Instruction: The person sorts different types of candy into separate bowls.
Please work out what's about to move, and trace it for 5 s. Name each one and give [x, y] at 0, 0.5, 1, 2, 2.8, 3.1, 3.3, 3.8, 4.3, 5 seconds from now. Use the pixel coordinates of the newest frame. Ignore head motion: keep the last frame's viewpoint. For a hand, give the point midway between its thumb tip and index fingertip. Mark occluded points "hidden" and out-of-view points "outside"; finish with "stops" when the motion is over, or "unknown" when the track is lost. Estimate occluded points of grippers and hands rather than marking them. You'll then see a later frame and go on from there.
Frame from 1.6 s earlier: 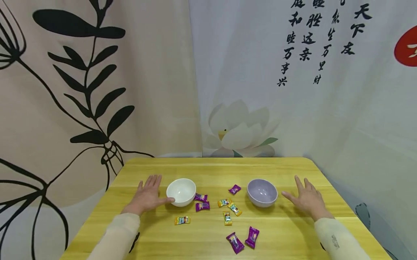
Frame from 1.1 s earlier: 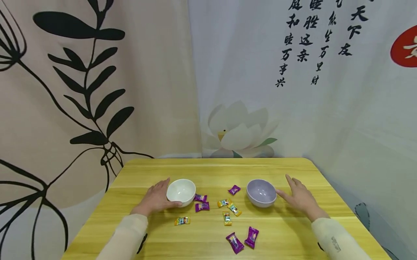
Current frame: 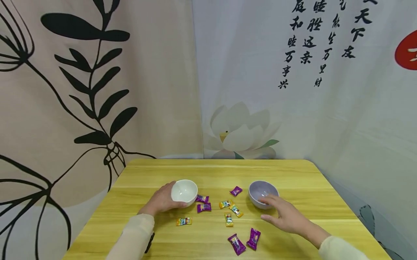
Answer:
purple wrapped candy: [253, 239] [253, 239] [253, 240] [234, 212] [206, 187] [197, 185] [192, 185] [185, 198] stops
right hand: [255, 207] [249, 233] [249, 238] [230, 212] [203, 189] [193, 186] [189, 185] [185, 183] [195, 184] [221, 202]

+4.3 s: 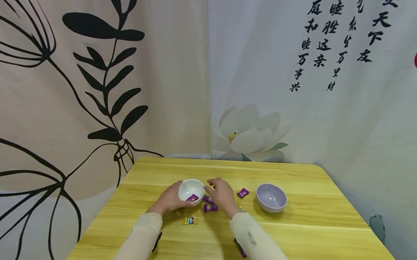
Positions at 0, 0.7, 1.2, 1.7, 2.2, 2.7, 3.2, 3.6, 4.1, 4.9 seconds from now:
purple wrapped candy: [241, 249] [241, 249] [241, 249] [241, 249] [241, 249] [243, 245] [242, 241] [243, 239] [240, 236] [239, 235]
right hand: [202, 184] [228, 203] [234, 216] [237, 232] [240, 241] [239, 248] [241, 245] [241, 241] [239, 237] [235, 237]

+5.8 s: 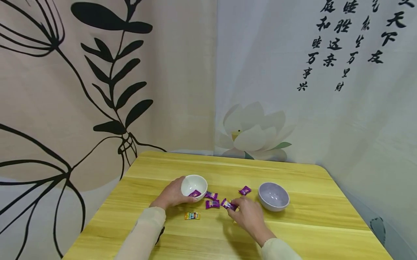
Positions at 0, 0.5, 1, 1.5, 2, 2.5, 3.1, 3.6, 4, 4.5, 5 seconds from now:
purple wrapped candy: [229, 206] [220, 197] [210, 190] [202, 184] [194, 183] [194, 190] stops
purple wrapped candy: [212, 204] [212, 204] [212, 204] [212, 204] [212, 204] [212, 204] [212, 204] [212, 204] [212, 203] [214, 203] [218, 196]
right hand: [225, 208] [216, 198] [207, 192] [199, 186] [190, 180] [197, 179] [208, 191] [210, 201] [210, 204] [212, 204] [215, 197]

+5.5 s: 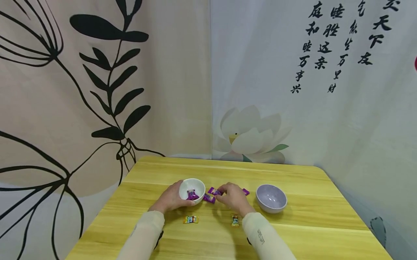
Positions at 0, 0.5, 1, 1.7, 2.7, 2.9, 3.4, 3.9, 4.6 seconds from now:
purple wrapped candy: [215, 192] [211, 187] [202, 183] [189, 195] stops
right hand: [212, 194] [208, 189] [199, 185] [188, 184] [206, 185] [208, 189] [207, 194] [206, 201] [210, 196]

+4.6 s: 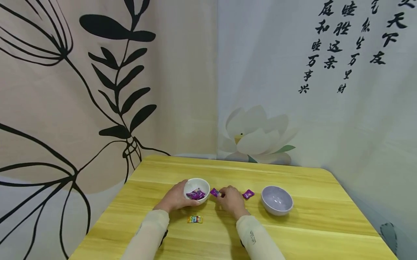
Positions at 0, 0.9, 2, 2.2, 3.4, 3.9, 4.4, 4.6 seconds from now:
purple wrapped candy: [216, 194] [217, 186] [203, 181] [199, 182] [197, 189] stops
right hand: [215, 196] [215, 187] [201, 184] [198, 183] [226, 179] [236, 185] [239, 193] [239, 194]

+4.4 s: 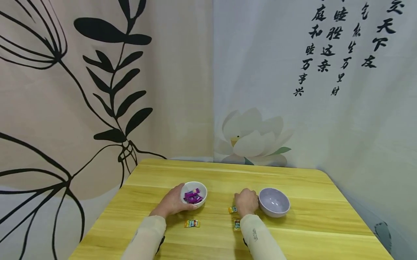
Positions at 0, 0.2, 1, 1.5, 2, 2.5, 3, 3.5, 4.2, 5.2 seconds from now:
purple wrapped candy: hidden hidden [236, 194] [227, 187] [214, 183] [196, 183] [194, 196] stops
right hand: [236, 196] [237, 196] [235, 198] [225, 191] [212, 186] [196, 184] [203, 181] [222, 178] [261, 185] [275, 200]

